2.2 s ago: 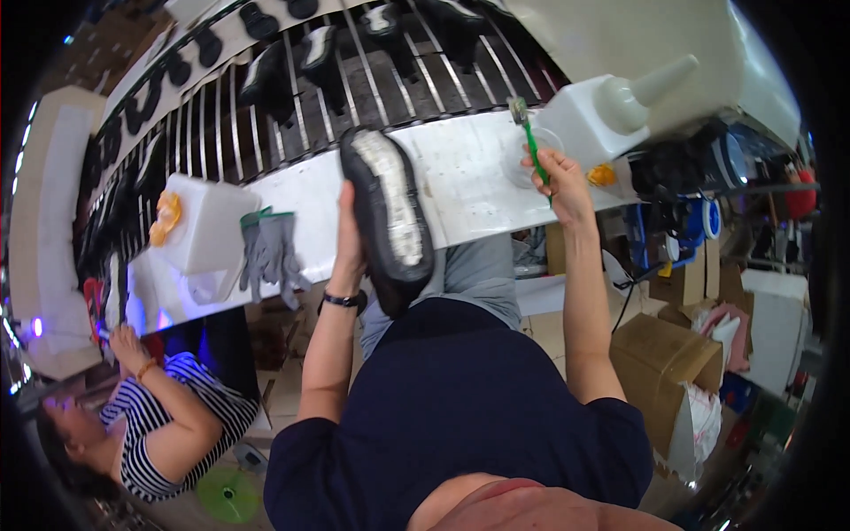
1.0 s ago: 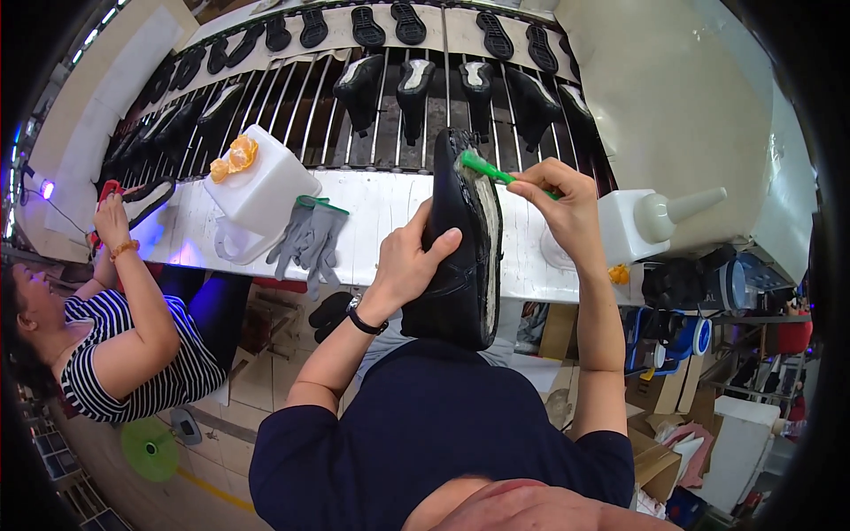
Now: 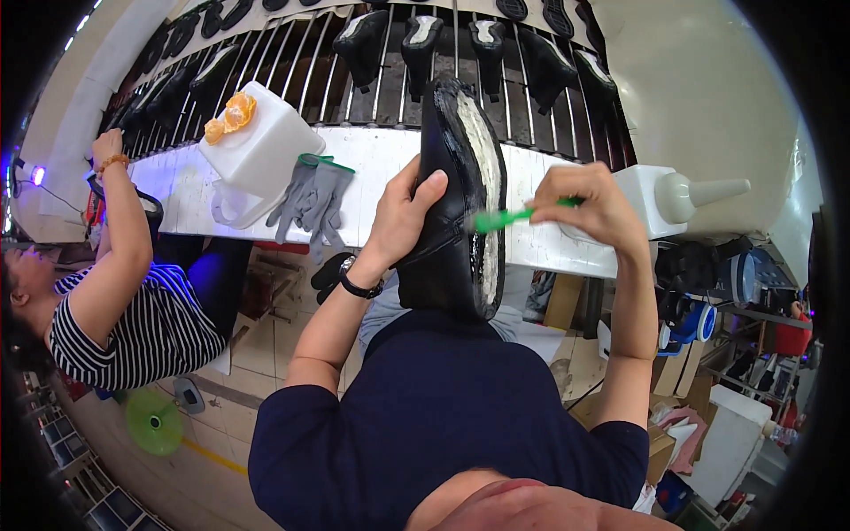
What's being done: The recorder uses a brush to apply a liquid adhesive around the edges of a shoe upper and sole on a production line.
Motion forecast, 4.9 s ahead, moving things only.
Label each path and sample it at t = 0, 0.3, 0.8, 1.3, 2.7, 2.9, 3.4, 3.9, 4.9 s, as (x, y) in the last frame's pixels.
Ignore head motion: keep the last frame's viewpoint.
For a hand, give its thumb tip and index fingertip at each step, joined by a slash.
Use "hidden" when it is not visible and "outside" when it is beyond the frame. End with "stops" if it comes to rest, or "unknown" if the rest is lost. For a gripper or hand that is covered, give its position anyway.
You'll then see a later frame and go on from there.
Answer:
green toothbrush: (518, 215) (516, 205) (511, 264) (504, 255) (502, 238) (524, 229) (533, 255) (541, 224) (524, 215)
black ankle boot: (458, 206) (458, 198) (455, 206) (462, 236) (468, 261) (471, 246) (463, 243) (436, 193) (412, 163)
left hand: (442, 172)/(449, 157) (437, 159)/(449, 152) (438, 156)/(454, 163) (455, 172)/(485, 196) (487, 206)/(511, 222) (474, 184)/(497, 202) (465, 183)/(487, 205) (438, 152)/(434, 160) (399, 215)/(389, 171)
right hand: (533, 224)/(539, 213) (530, 218)/(536, 212) (528, 268)/(528, 251) (522, 259)/(521, 239) (521, 247)/(523, 232) (537, 235)/(538, 223) (545, 261)/(546, 244) (552, 240)/(546, 225) (522, 224)/(528, 233)

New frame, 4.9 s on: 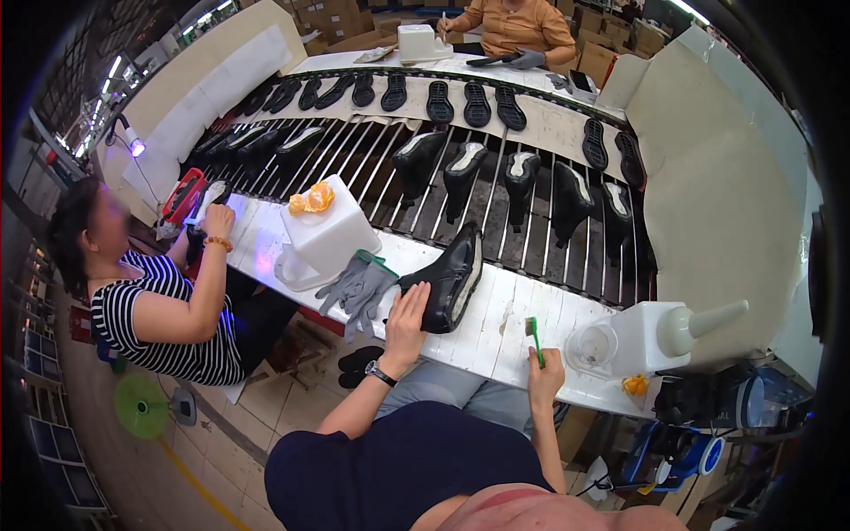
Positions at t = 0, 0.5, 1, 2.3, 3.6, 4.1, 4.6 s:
green toothbrush: (537, 344) (532, 349) (534, 360) (536, 354) (596, 366) (603, 359) (488, 385)
black ankle boot: (446, 281) (442, 216) (381, 114) (369, 145) stops
black ankle boot: (461, 175) (461, 175) (461, 175) (457, 170) (469, 308) (454, 336) (469, 355)
left hand: (426, 322)/(425, 283) (430, 234)/(417, 220) (388, 127)/(369, 116) (458, 189)/(436, 168) (476, 281)/(467, 275) (468, 356)/(455, 318) (483, 378)/(471, 340)
right hand: (533, 351)/(537, 361) (533, 358)/(537, 359) (535, 366)/(538, 368) (538, 359)/(541, 363) (598, 381)/(602, 380) (600, 371)/(601, 367) (489, 391)/(494, 381)

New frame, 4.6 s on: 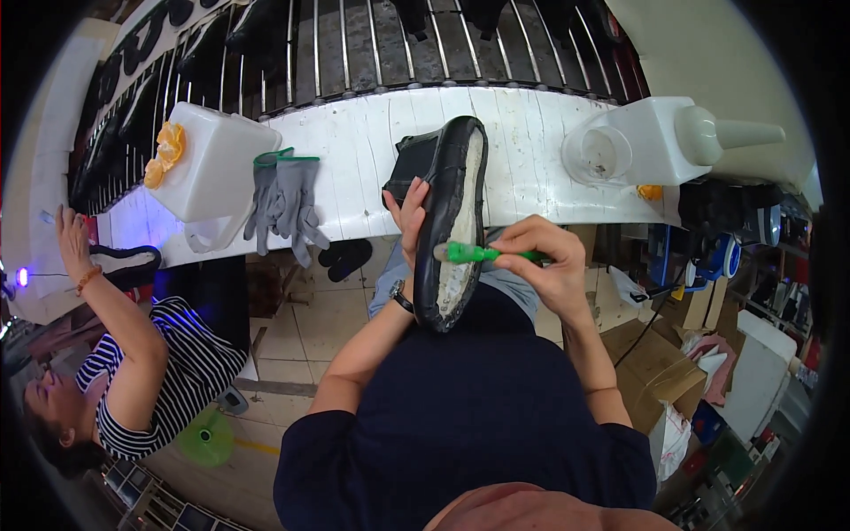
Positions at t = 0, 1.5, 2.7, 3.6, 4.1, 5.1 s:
green toothbrush: (491, 254) (495, 212) (483, 218) (502, 135) (608, 170) (495, 205)
black ankle boot: (448, 219) (452, 220) (454, 201) (432, 124) (403, 168) (412, 180)
left hand: (476, 233)/(440, 195) (469, 221)/(433, 206) (460, 254)/(473, 171) (409, 177)/(437, 128) (361, 131)/(410, 124) (353, 144)/(384, 132)
right hand: (496, 260)/(498, 245) (506, 224)/(509, 221) (506, 221)/(509, 200) (525, 137)/(528, 124) (614, 185)/(621, 188) (515, 206)/(517, 192)

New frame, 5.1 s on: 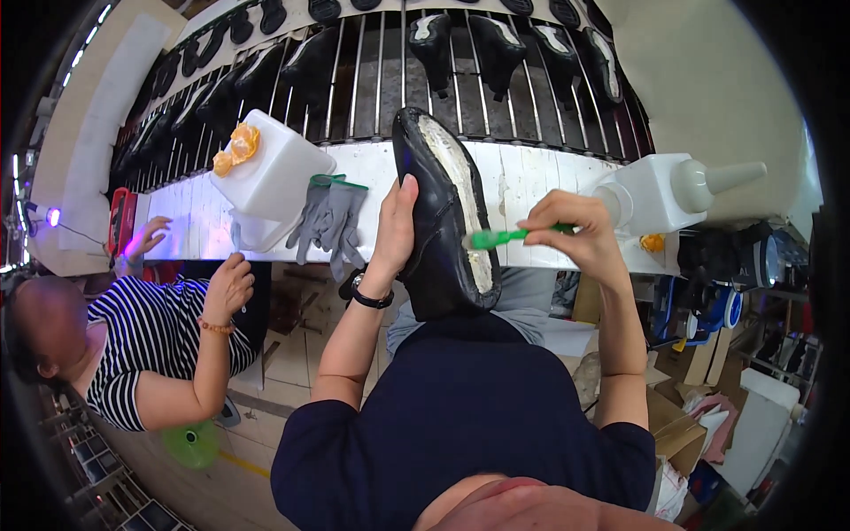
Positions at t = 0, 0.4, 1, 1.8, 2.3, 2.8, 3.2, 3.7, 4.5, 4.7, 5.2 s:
green toothbrush: (513, 236) (500, 210) (478, 142) (491, 169) (495, 250) (490, 222) (490, 220) (498, 262) (490, 251) (484, 240) (491, 250)
black ankle boot: (446, 215) (447, 213) (455, 218) (452, 222) (429, 215) (430, 205) (433, 210) (438, 219) (463, 272) (463, 278) (460, 284)
left hand: (405, 177)/(428, 173) (411, 175)/(428, 163) (443, 204)/(428, 177) (435, 204)/(434, 180) (401, 187)/(414, 169) (394, 172)/(410, 160) (400, 169)/(417, 163) (409, 173)/(428, 177) (469, 214)/(498, 235) (476, 237)/(501, 276) (474, 257)/(501, 280)
right hand: (528, 239)/(530, 226) (513, 220)/(512, 207) (494, 152)/(496, 146) (508, 177)/(513, 168) (509, 250)/(506, 238) (506, 227)/(509, 214) (508, 232)/(507, 222) (511, 266)/(510, 252) (502, 257)/(502, 237) (496, 247)/(496, 229) (503, 253)/(497, 239)

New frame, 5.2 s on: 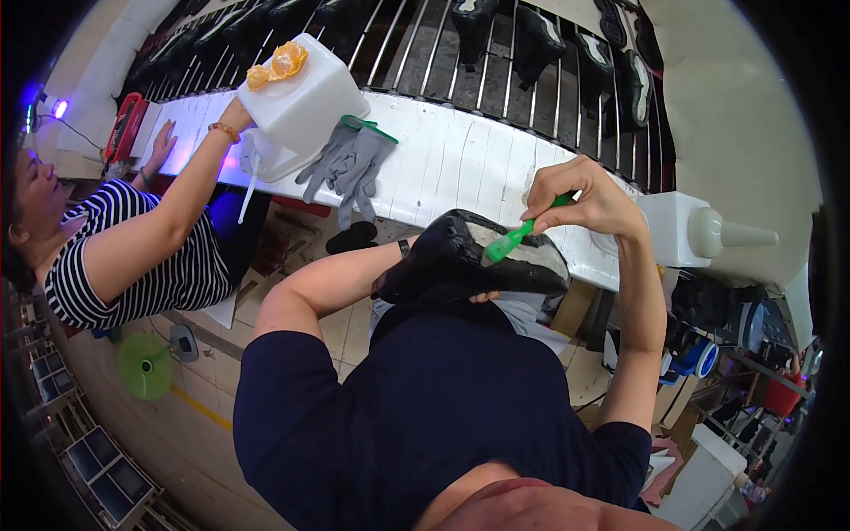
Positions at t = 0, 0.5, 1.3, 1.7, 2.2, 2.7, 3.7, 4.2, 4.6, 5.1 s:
green toothbrush: (523, 231) (518, 208) (575, 182) (573, 194) (566, 210) (568, 212) (551, 206) (562, 212) (612, 218) (628, 248)
black ankle boot: (475, 259) (470, 229) (468, 186) (469, 177) (409, 125) outside (390, 13) stops
black ankle boot: (535, 44) (535, 44) (535, 44) (535, 44) (535, 44) (535, 44) (528, 30) (495, 120) (505, 174) (498, 187)
left hand: (496, 236)/(515, 266) (486, 161)/(507, 186) (482, 169)/(451, 137) (443, 234)/(459, 183) (404, 141)/(399, 128) (402, 17)/(373, 9) (528, 55)/(494, 30) (471, 165)/(457, 127) (480, 218)/(486, 187) (503, 160)/(479, 160)
right hand: (535, 236)/(532, 222) (536, 218)/(542, 207) (559, 197)/(557, 203) (559, 204)/(553, 213) (552, 216)/(551, 228) (552, 225)/(553, 228) (547, 221)/(552, 225) (558, 225)/(561, 219) (607, 243)/(613, 230) (629, 269)/(634, 264)

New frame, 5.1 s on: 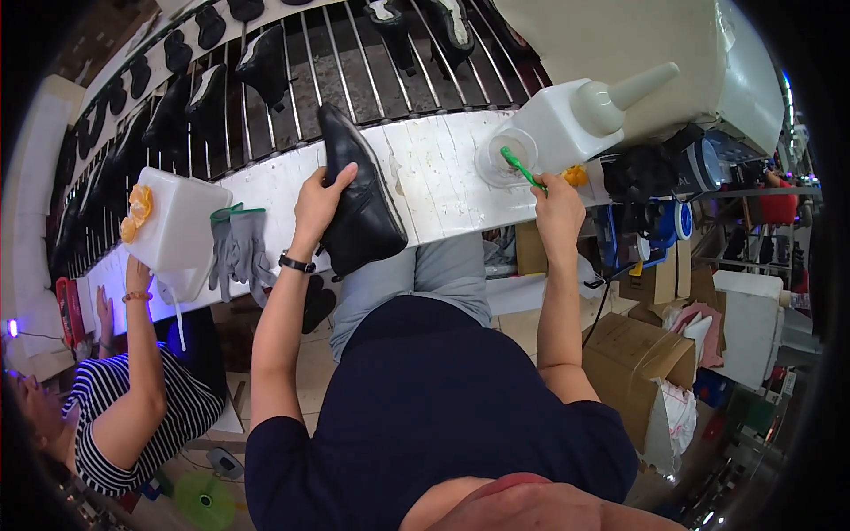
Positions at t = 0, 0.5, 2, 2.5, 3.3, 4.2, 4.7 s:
green toothbrush: (523, 170) (521, 169) (404, 140) (406, 138) (414, 280) (411, 210) (411, 248)
black ankle boot: (359, 196) (314, 235) (381, 227) (383, 227) (372, 230) stops
left hand: (353, 169)/(339, 179) (365, 233)/(320, 200) (423, 234)/(357, 222) (423, 233)/(362, 220) (407, 234)/(354, 212) unknown
right hand: (536, 188)/(539, 181) (526, 185)/(526, 177) (422, 149)/(428, 151) (422, 144)/(430, 147) (431, 265)/(427, 252) (433, 219)/(435, 216) (427, 258)/(427, 251)

